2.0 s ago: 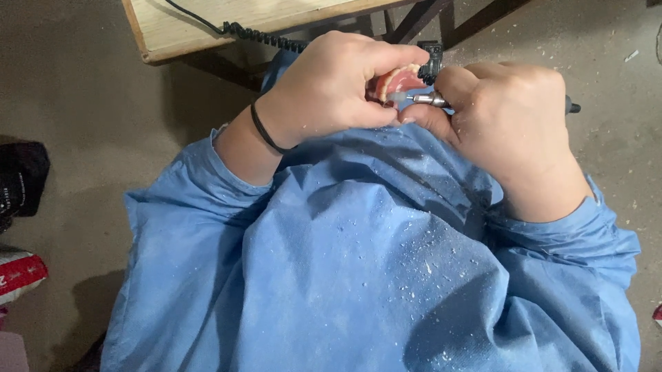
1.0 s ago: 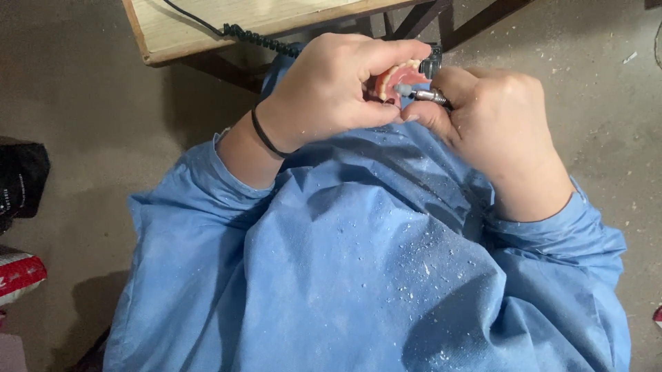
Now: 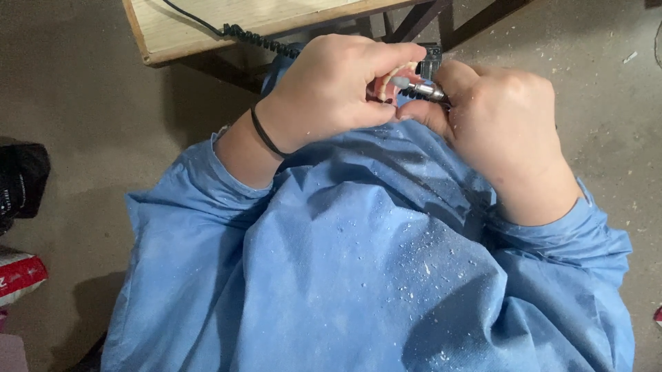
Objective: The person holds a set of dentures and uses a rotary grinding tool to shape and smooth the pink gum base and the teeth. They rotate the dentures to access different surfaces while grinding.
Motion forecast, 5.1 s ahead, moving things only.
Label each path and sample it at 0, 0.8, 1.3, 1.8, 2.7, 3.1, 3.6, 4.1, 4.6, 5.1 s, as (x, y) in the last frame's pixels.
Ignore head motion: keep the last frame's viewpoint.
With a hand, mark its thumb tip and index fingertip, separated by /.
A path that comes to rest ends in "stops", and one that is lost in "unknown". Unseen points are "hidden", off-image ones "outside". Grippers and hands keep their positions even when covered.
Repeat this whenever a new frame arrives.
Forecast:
pink denture: (394, 82) (399, 77) (399, 76) (400, 76) (410, 77) (418, 92) (412, 88) stops
corded rotary grinding tool: (437, 94) (440, 92) (433, 95) (433, 95) (473, 82) (479, 88) (449, 103) (439, 105) (439, 106) (441, 99)
left hand: (390, 102)/(419, 61) (404, 98)/(426, 41) (405, 100)/(424, 41) (409, 99)/(426, 43) (429, 115)/(435, 39) (411, 98)/(427, 59) (406, 91)/(422, 68) (406, 97)/(424, 82) (406, 94)/(424, 82) (406, 90)/(419, 83)
right hand: (402, 112)/(458, 98) (414, 106)/(429, 95) (414, 105)/(418, 104) (416, 106)/(425, 110) (429, 78)/(437, 71) (432, 82)/(439, 84) (428, 115)/(452, 109) (420, 120)/(439, 115) (420, 119)/(436, 112) (421, 112)/(443, 114)

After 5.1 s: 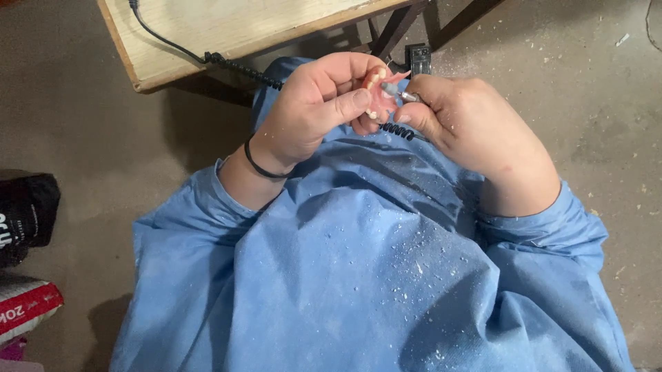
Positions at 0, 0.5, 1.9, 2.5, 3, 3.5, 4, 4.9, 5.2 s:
right hand: (397, 113)/(421, 113) (394, 122)/(407, 113) (394, 123)/(402, 118) (395, 121)/(401, 114) (392, 123)/(403, 119) (392, 122)/(406, 120) (396, 114)/(413, 106) stops

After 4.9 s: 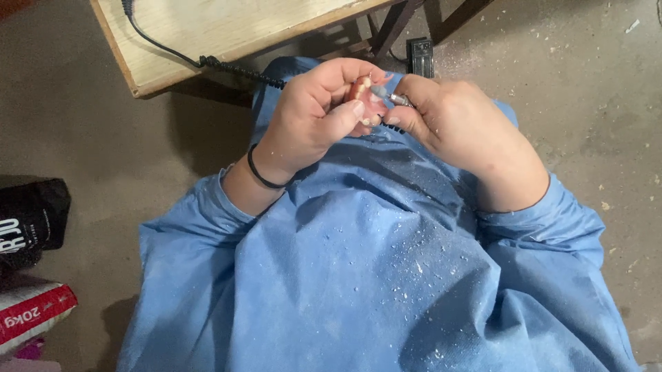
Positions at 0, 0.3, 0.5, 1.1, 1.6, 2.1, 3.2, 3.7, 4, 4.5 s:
pink denture: (368, 100) (365, 96) (363, 99) (363, 96) (361, 94) (359, 96) stops
left hand: (364, 101)/(385, 79) (357, 100)/(381, 74) (358, 100)/(380, 76) (353, 100)/(379, 78) (353, 91)/(379, 79) (352, 91)/(377, 78) (354, 91)/(373, 81) (355, 88)/(373, 79) (353, 88)/(372, 81) (349, 99)/(373, 82)
right hand: (389, 115)/(413, 105) (388, 114)/(412, 105) (385, 116)/(404, 103) (384, 116)/(416, 106) (386, 116)/(414, 104) (382, 120)/(411, 114) (373, 120)/(423, 99) stops

